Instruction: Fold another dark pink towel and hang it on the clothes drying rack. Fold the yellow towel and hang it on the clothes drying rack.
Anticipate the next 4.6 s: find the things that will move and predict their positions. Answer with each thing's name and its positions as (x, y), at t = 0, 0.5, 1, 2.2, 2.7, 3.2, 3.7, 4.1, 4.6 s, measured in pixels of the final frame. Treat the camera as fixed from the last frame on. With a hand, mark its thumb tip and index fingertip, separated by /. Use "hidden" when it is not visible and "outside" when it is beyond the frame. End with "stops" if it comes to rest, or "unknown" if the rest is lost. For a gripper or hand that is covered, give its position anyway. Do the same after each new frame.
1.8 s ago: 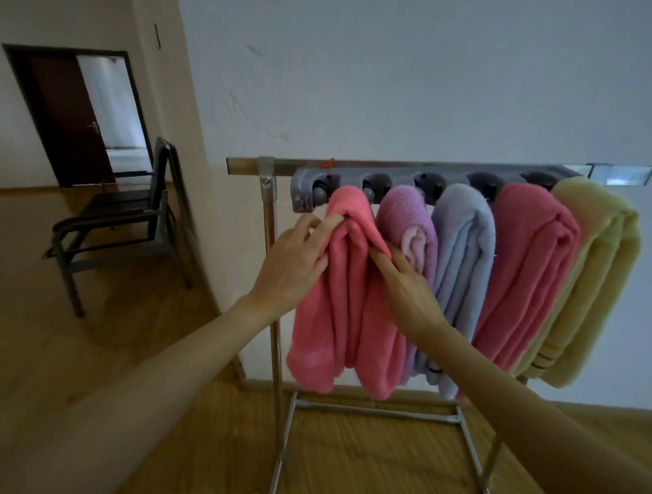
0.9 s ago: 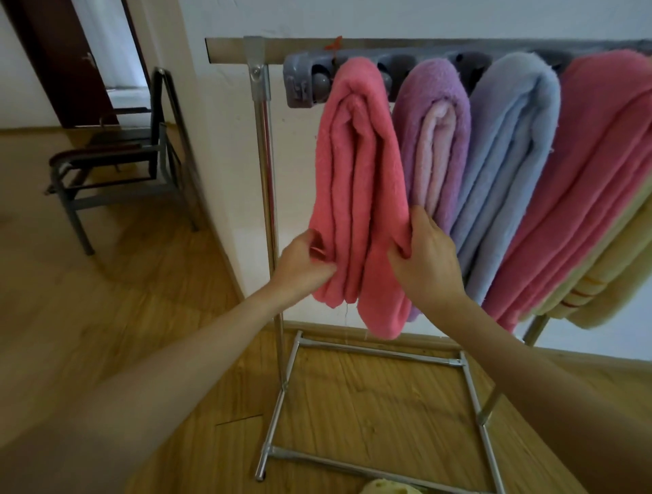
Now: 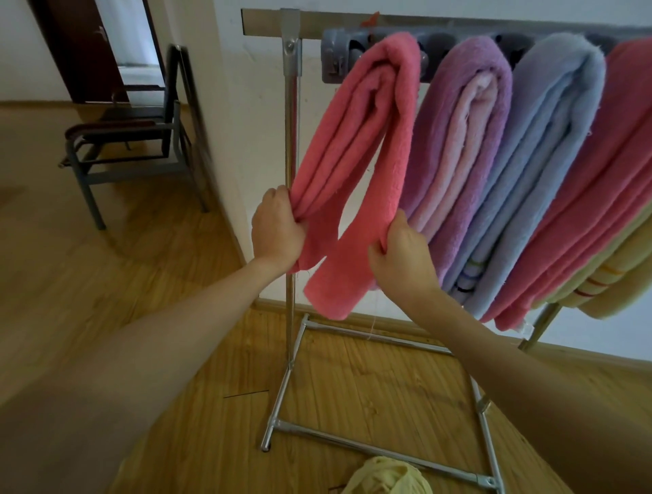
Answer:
dark pink towel: (351, 163) (382, 231) (495, 154) stops
pale yellow towel: (367, 481) (367, 481) (367, 481) (398, 490) (434, 491) hidden hidden hidden hidden
left hand: (299, 212)/(295, 204) (354, 264)/(347, 253) (335, 420)/(335, 397) (396, 480)/(396, 481) (364, 444)/(366, 446) outside outside outside outside
right hand: (383, 241)/(385, 235) (386, 259)/(390, 251) (409, 442)/(405, 422) outside outside (486, 435)/(479, 460) (498, 460)/(484, 483) outside outside

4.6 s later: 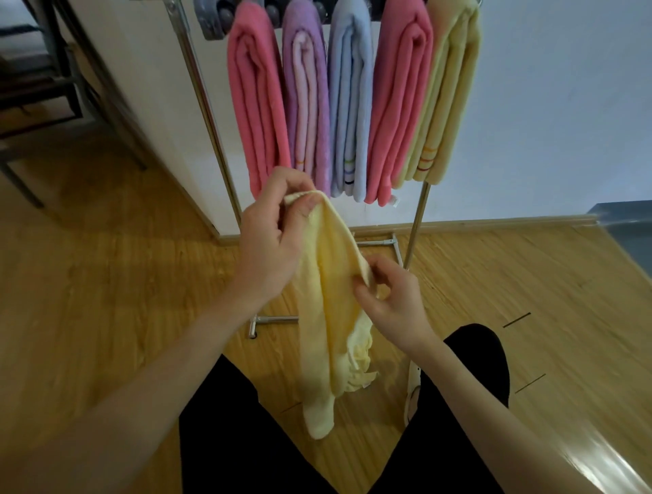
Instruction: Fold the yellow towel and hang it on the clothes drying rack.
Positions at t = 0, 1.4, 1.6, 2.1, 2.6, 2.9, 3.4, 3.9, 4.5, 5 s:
pale yellow towel: (328, 300) (357, 306) (359, 300) (345, 287) (340, 296) (350, 296) (347, 275) (329, 251) (339, 293) (334, 292)
left hand: (314, 191)/(317, 190) (318, 232)/(335, 223) (344, 214)/(346, 212) (364, 209)/(359, 209) (357, 210)/(353, 203) (337, 240)/(338, 237) (285, 217)/(288, 205) (283, 170)/(286, 154) (285, 207)/(287, 210) (323, 199)/(329, 206)
right hand: (355, 282)/(351, 274) (373, 213)/(364, 219) (380, 207)/(372, 208) (375, 217)/(362, 199) (355, 219)/(348, 196) (375, 214)/(364, 196) (414, 191)/(404, 180) (422, 162)/(410, 153) (394, 184)/(385, 183) (356, 193)/(346, 181)

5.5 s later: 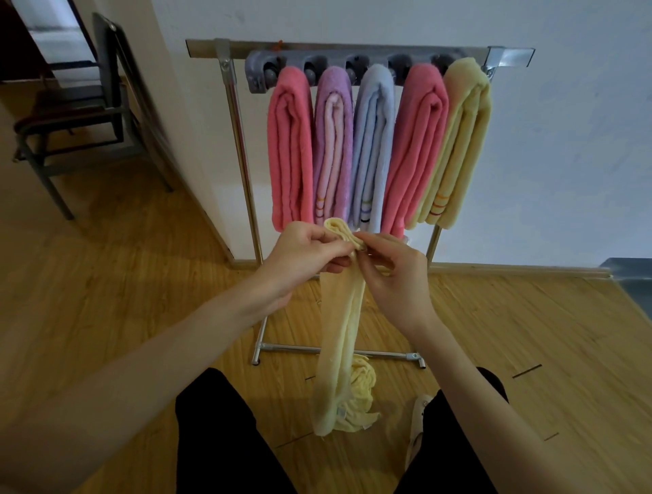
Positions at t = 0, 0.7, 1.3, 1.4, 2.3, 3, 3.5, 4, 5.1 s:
pale yellow towel: (338, 326) (350, 320) (363, 314) (358, 314) (345, 298) (321, 295) (306, 298) (305, 245) (228, 73)
left hand: (351, 245)/(355, 245) (341, 248)/(330, 222) (370, 214)/(361, 206) (366, 214)/(357, 208) (343, 360)/(339, 346) (342, 273)/(336, 280) (333, 263)/(327, 269) (254, 224)/(257, 239) (188, 57)/(203, 55)
right hand: (359, 250)/(352, 230) (372, 242)/(361, 219) (405, 210)/(393, 197) (392, 225)/(386, 208) (383, 195)/(375, 198) (389, 356)/(393, 333) (337, 302)/(335, 301) (335, 233)/(326, 237) (245, 99)/(245, 65)

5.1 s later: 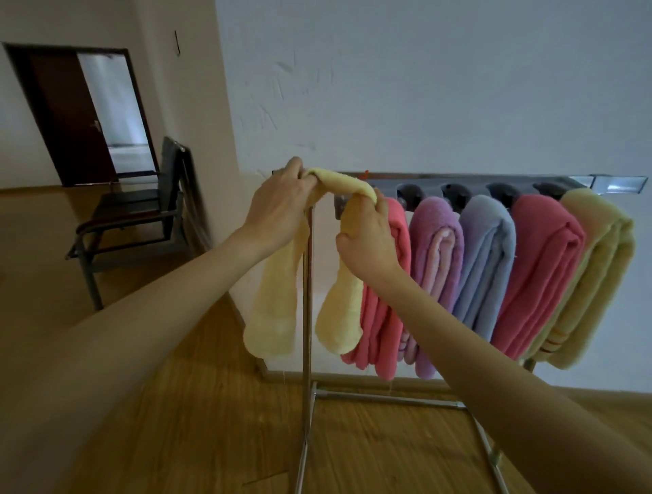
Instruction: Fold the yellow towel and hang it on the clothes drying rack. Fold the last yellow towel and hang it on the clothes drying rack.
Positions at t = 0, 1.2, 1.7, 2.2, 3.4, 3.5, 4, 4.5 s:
pale yellow towel: (331, 209) (341, 274) (334, 270) (321, 284) hidden hidden hidden hidden
left hand: (290, 194)/(305, 191) (336, 263)/(324, 241) (314, 318)/(306, 323) (296, 327)/(289, 326) outside outside outside outside
right hand: (349, 236)/(350, 201) (353, 284)/(356, 246) (340, 323)/(345, 320) (336, 343)/(334, 328) outside outside outside outside

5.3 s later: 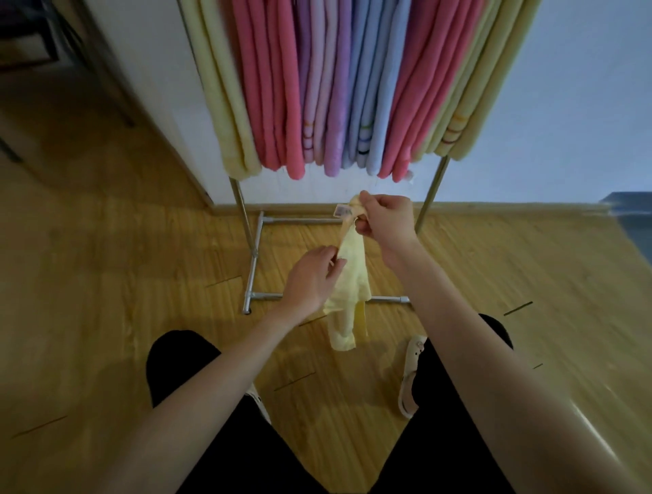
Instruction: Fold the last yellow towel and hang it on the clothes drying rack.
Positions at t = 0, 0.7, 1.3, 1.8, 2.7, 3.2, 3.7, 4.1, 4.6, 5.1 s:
pale yellow towel: (348, 277) (326, 284) (294, 274) (298, 279) (302, 297) (319, 304) (331, 261) (336, 276) (345, 299) (336, 300)
left hand: (346, 257)/(336, 264) (277, 207)/(289, 213) (256, 174)/(262, 173) (260, 174)/(264, 175) (250, 198)/(251, 201) (256, 219)/(246, 217) (264, 127)/(238, 129) (301, 204)/(349, 178) (303, 264)/(338, 254) (341, 226)/(340, 231)
right hand: (363, 193)/(356, 204) (384, 218)/(383, 212) (350, 257)/(347, 248) (319, 288)/(313, 285) (354, 255)/(363, 257) (371, 249)/(386, 251) (417, 138)/(411, 138) (398, 145)/(389, 146) (364, 180)/(357, 178) (378, 169)/(363, 164)

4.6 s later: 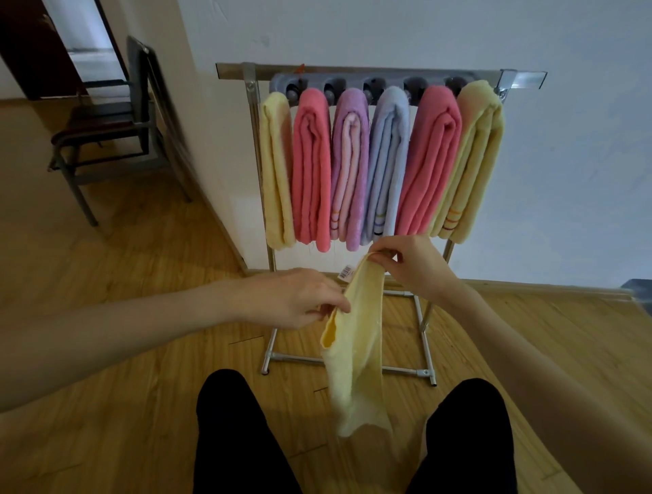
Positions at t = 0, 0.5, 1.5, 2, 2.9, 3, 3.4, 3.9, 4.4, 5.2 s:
pale yellow towel: (357, 346) (349, 345) (347, 321) (356, 306) (344, 320) (341, 325) (328, 323) (326, 328) (318, 288) (263, 105)
left hand: (326, 312)/(352, 307) (354, 285)/(353, 289) (375, 221)/(363, 225) (356, 282)/(323, 212) (326, 313)/(322, 312) (331, 295)/(327, 302) (352, 292)/(351, 302) (343, 298)/(340, 307) (290, 263)/(292, 268) (232, 111)/(248, 96)
right hand: (373, 255)/(368, 254) (382, 249)/(372, 245) (369, 241)/(366, 218) (375, 217)/(367, 205) (440, 294)/(441, 282) (428, 320)/(430, 309) (388, 325)/(392, 309) (347, 317)/(348, 319) (367, 284)/(356, 263) (290, 124)/(278, 103)

